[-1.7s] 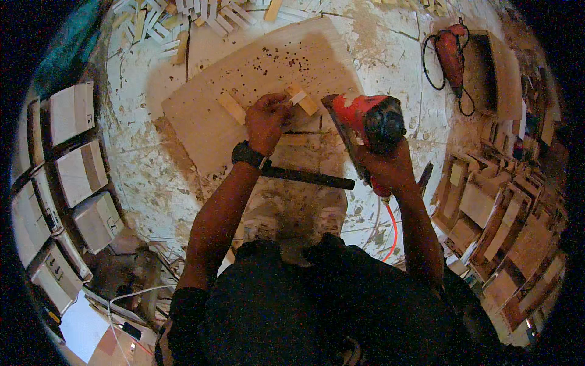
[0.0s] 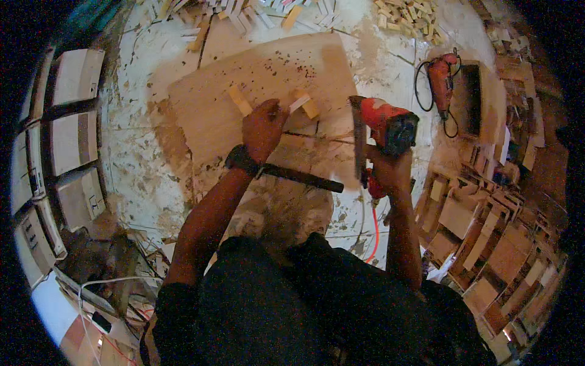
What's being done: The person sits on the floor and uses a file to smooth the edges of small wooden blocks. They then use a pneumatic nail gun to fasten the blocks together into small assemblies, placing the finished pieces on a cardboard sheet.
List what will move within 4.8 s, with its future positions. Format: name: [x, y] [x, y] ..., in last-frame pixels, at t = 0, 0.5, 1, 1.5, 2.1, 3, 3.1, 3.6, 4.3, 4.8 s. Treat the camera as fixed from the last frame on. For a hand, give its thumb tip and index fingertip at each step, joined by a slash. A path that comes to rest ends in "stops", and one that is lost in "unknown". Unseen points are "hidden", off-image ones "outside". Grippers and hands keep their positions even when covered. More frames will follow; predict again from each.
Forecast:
red pneumatic nail gun: [382, 133] [382, 147] [382, 148] [367, 141] [358, 133] [358, 140] [359, 141] [365, 139] [351, 131] [348, 132]
small yellow wooden block: [306, 104] [306, 104] [306, 104] [306, 104] [306, 104] [304, 116] [313, 120] [323, 103] [321, 99] [321, 97]
thin white wooden strip: hidden [203, 200] [197, 195] [295, 111] [289, 115] [289, 121] [296, 118] [305, 107] stops
left hand: [282, 112]/[276, 105] [209, 212]/[197, 205] [196, 207]/[193, 202] [292, 123]/[284, 108] [281, 119]/[281, 108] [279, 126]/[273, 110] [285, 120]/[280, 108] [294, 111]/[288, 99] stops
right hand: [365, 150]/[372, 140] [370, 163]/[377, 151] [369, 166]/[377, 153] [359, 161]/[366, 144] [350, 156]/[355, 141] [348, 158]/[353, 150] [348, 156]/[353, 148] [355, 153]/[360, 142] [343, 147]/[346, 136] [339, 146]/[341, 136]

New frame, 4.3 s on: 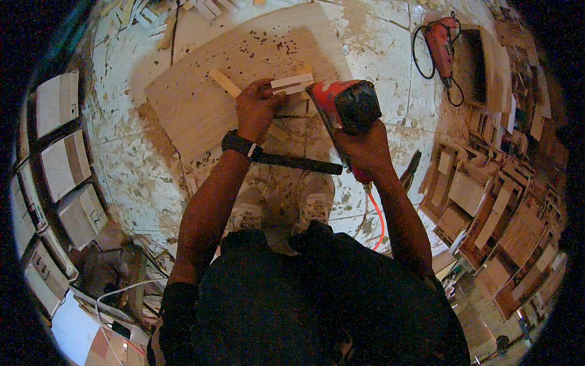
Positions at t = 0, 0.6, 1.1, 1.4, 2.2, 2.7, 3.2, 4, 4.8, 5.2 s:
red pneumatic nail gun: [345, 112] [341, 113] [384, 117] [382, 127] [356, 110] [348, 107] [345, 102] [404, 134] [382, 114] [434, 114]
left hand: [283, 96]/[272, 82] [284, 95]/[272, 83] [281, 96]/[274, 84] [278, 97]/[272, 85] [290, 96]/[279, 83] [289, 97]/[278, 87] [289, 95]/[279, 84] [273, 97]/[269, 90] [282, 97]/[277, 86] [278, 107]/[269, 87]
right hand: [337, 130]/[339, 117] [332, 129]/[334, 117] [369, 134]/[374, 122] [370, 142]/[376, 131] [346, 132]/[349, 115] [341, 129]/[342, 113] [336, 119]/[341, 112] [400, 149]/[406, 131] [379, 129]/[379, 115] [447, 125]/[430, 96]

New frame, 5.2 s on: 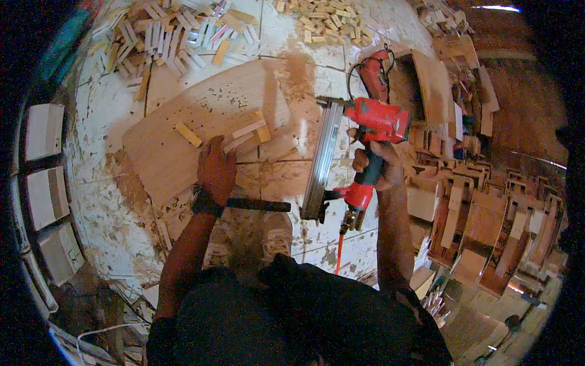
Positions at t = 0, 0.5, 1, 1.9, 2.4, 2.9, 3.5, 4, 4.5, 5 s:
red pneumatic nail gun: [364, 137] [358, 133] [365, 132] [349, 137] [337, 139] [346, 134] [342, 141] [307, 147] stops
thin white wooden strip: [239, 142] [240, 142] [240, 142] [240, 142] [240, 142] [240, 142] [240, 142] [243, 139] [238, 148] [252, 137]
left hand: [234, 156]/[226, 138] [292, 225]/[298, 185] [280, 224]/[295, 194] [286, 227]/[289, 191] [282, 231]/[297, 208] [286, 225]/[295, 194] [277, 214]/[277, 175] [231, 150]/[225, 135] [225, 159]/[219, 155] [242, 144]/[243, 149]
right hand: [375, 143]/[359, 123] [370, 131]/[352, 114] [370, 143]/[353, 126] [354, 137]/[338, 125] [341, 139]/[329, 131] [352, 137]/[338, 126] [337, 162]/[339, 144] [300, 162]/[306, 150] [307, 157]/[309, 146] [306, 162]/[308, 152]

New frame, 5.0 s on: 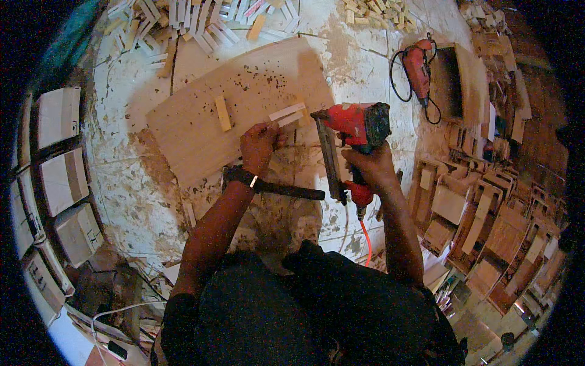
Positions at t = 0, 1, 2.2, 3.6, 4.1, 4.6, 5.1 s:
red pneumatic nail gun: [352, 135] [334, 131] [335, 130] [402, 131] [401, 134] [400, 137] [384, 153]
left hand: [278, 125]/[278, 130] [282, 122]/[283, 128] [284, 122]/[283, 126] [269, 164]/[266, 147] [319, 204]/[327, 167] [312, 203]/[319, 174] [264, 165]/[271, 150]
right hand: [346, 152]/[348, 141] [324, 149]/[328, 137] [329, 150]/[332, 140] [396, 142]/[395, 125] [400, 143]/[395, 122] [393, 151]/[392, 133] [373, 166]/[377, 148]

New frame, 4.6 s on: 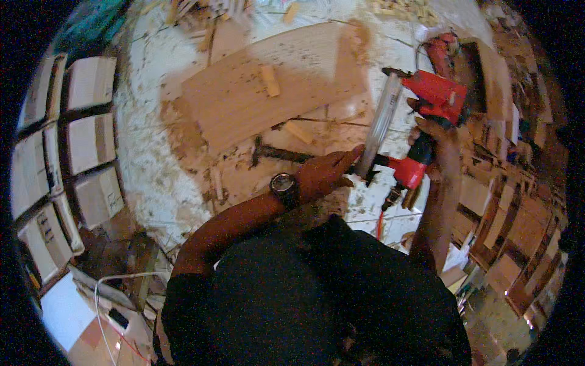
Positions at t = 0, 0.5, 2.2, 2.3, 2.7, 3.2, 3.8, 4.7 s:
red pneumatic nail gun: [424, 110] [410, 128] [411, 131] [411, 131] [406, 130] [386, 120] [355, 104] [344, 109]
small yellow wooden block: [299, 133] [300, 127] [315, 91] stops
thin white wooden strip: [218, 184] [218, 184] [218, 184] [218, 184] [210, 175] [302, 90] stops
left hand: [339, 176]/[347, 147] [294, 139]/[302, 124] [210, 209]/[207, 201] [214, 211]/[210, 203] [224, 182]/[218, 177] [298, 102]/[299, 89] [301, 103]/[302, 89] [294, 104]/[305, 86]
right hand: [418, 121]/[417, 107] [400, 139]/[403, 124] [406, 145]/[409, 135] [406, 144]/[408, 133] [400, 143]/[406, 136] [380, 141]/[383, 132] [347, 124]/[349, 112] [333, 131]/[338, 121]

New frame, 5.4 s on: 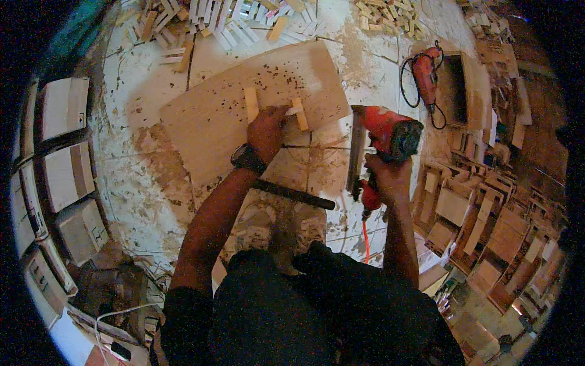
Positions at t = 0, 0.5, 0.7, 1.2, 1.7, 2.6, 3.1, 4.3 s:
red pneumatic nail gun: [384, 140] [407, 151] [407, 144] [404, 124] [406, 137] [408, 145] [401, 155] [371, 136]
small yellow wooden block: [300, 113] [293, 100] stops
thin white wooden strip: [290, 112] [277, 102] stops
thin white wooden strip: hidden hidden hidden hidden hidden hidden [185, 241] [281, 112]
flat white square panel: [209, 280] [209, 280] [209, 280] [209, 280] [198, 288] [222, 286] [222, 286] hidden
left hand: [280, 119]/[288, 104] [187, 214]/[184, 204] [192, 275]/[188, 267] [206, 250]/[199, 239] [227, 275]/[201, 264] [183, 263]/[180, 256] [186, 256]/[194, 259] [279, 119]/[273, 117]
right hand: [367, 159]/[375, 147] [397, 167]/[401, 162] [405, 153]/[405, 150] [401, 135]/[402, 132] [405, 143]/[404, 140] [403, 155]/[402, 153] [390, 171]/[397, 158] [361, 158]/[366, 141]

